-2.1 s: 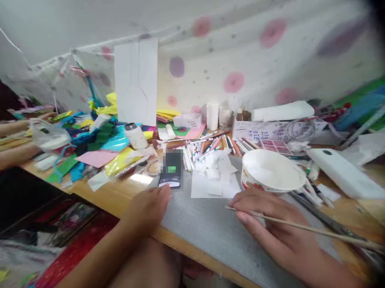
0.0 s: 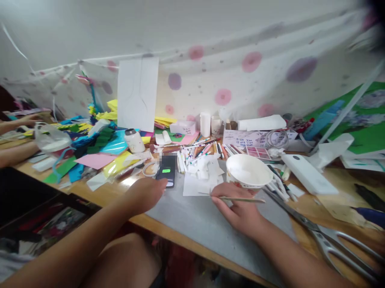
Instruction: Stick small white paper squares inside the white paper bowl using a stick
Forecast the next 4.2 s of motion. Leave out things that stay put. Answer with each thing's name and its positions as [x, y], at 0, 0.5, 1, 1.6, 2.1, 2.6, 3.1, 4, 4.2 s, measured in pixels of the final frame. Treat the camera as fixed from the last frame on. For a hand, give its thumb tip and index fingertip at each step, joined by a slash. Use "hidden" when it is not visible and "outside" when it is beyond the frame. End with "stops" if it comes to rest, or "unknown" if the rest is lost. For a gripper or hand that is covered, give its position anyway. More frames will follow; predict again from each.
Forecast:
thin wooden stick: [235, 198] [245, 195] [251, 200] [248, 201] [249, 203] stops
left hand: [162, 192]/[159, 193] [161, 196]/[159, 200] stops

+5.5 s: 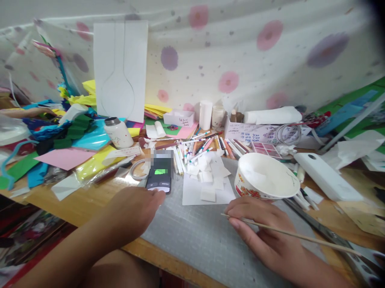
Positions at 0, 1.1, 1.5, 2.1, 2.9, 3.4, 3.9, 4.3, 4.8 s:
thin wooden stick: [290, 234] [292, 237] [293, 236] [293, 237] [293, 238] [292, 237] [291, 237] [280, 227] [265, 205]
left hand: [155, 203]/[152, 212] [155, 203]/[151, 211] [156, 203]/[152, 212] [156, 204]/[152, 213] [157, 203]/[152, 212] [157, 204]/[151, 212] [157, 203]/[152, 211] [157, 200]/[151, 209] [165, 180]/[163, 184]
right hand: [236, 217]/[232, 225] [236, 221]/[233, 230] [236, 218]/[232, 226] [236, 218]/[231, 227] [236, 220]/[232, 227] [236, 220]/[231, 228] [236, 219]/[231, 228] [230, 215]/[227, 223] [225, 206]/[224, 212]

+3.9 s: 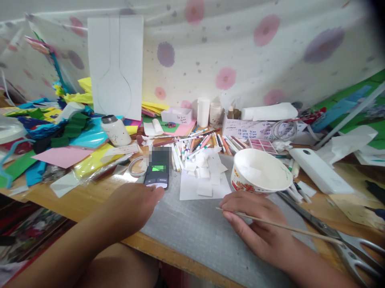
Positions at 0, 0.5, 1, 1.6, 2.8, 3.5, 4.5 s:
thin wooden stick: [280, 226] [271, 218] [258, 197] [283, 203] [292, 213] [290, 213] [289, 215]
small white paper square: [205, 188] [205, 188] [205, 188] [202, 203] [213, 211] stops
left hand: [155, 199]/[151, 206] [155, 196]/[149, 205] [161, 176]/[160, 180] [210, 197]/[208, 200] [223, 200]/[213, 209] stops
right hand: [230, 211]/[225, 220] [225, 208]/[222, 215] [220, 200]/[219, 205] [234, 200]/[227, 199] [235, 209]/[224, 208] [234, 210]/[223, 207] [232, 213]/[226, 215]

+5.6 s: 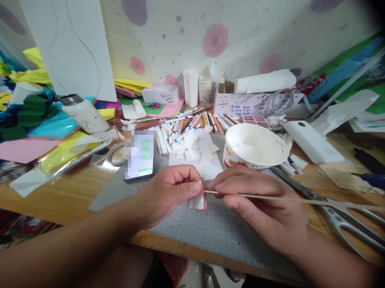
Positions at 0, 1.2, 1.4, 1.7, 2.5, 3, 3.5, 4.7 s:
thin wooden stick: [293, 200] [293, 195] [293, 190] [306, 186] [324, 124] [287, 177] [293, 181] [299, 193]
small white paper square: [197, 198] [200, 186] [201, 188] [203, 177] [200, 173] [204, 184] [197, 187] [197, 191]
left hand: [209, 187]/[200, 196] [205, 183]/[203, 190] [206, 184]/[206, 190] [196, 179]/[186, 182] [194, 171]/[184, 184] [201, 187]/[198, 189] [203, 195]/[198, 196] [202, 197]/[196, 200]
right hand: [220, 197]/[211, 202] [219, 193]/[213, 199] [217, 194]/[212, 199] [222, 185]/[215, 190] [264, 137]/[261, 144] [234, 183]/[227, 179] [226, 195]/[220, 191] [221, 200]/[216, 202]

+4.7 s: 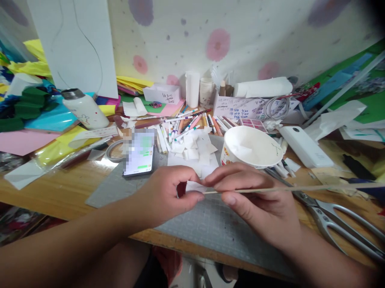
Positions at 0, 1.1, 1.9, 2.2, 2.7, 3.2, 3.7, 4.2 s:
thin wooden stick: [289, 189] [291, 186] [293, 189] [293, 196] [290, 198] stops
small white paper square: [196, 188] [196, 189] [195, 186] [197, 192] [196, 195] stops
left hand: [200, 194]/[194, 197] [192, 182]/[197, 188] [198, 188]/[196, 191] [198, 187]/[195, 192] [202, 192]/[194, 197] [202, 194]/[197, 198] stops
right hand: [219, 196]/[214, 196] [224, 195]/[219, 194] [221, 194]/[215, 195] [222, 200]/[218, 199] [222, 203]/[217, 199] [219, 201]/[212, 198] [220, 203]/[212, 201] [219, 205]/[212, 202]

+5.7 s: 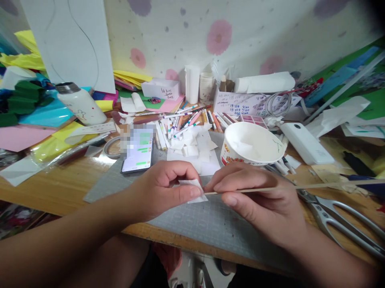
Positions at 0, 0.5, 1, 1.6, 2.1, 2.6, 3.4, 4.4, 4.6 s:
thin wooden stick: [292, 187] [290, 183] [289, 181] [355, 166] [316, 121] outside [272, 190] [240, 165] [239, 163]
small white paper square: [195, 192] [192, 188] [201, 183] [200, 172] [238, 130] hidden hidden hidden hidden
small white paper square: hidden hidden hidden hidden hidden [185, 154] [193, 171] [193, 181] [195, 185]
left hand: [201, 192]/[195, 196] [198, 187]/[193, 194] [207, 201]/[196, 197] [191, 174]/[186, 186] [227, 137]/[224, 149] [186, 155]/[187, 159] [191, 173]/[186, 173] [189, 189]/[190, 176] [183, 192]/[196, 179]
right hand: [219, 198]/[214, 202] [214, 199]/[213, 208] [215, 193]/[214, 197] [247, 162]/[242, 164] [268, 123]/[266, 125] [272, 143]/[267, 147] [212, 182]/[206, 183] [212, 175]/[209, 178] [216, 170]/[213, 176]

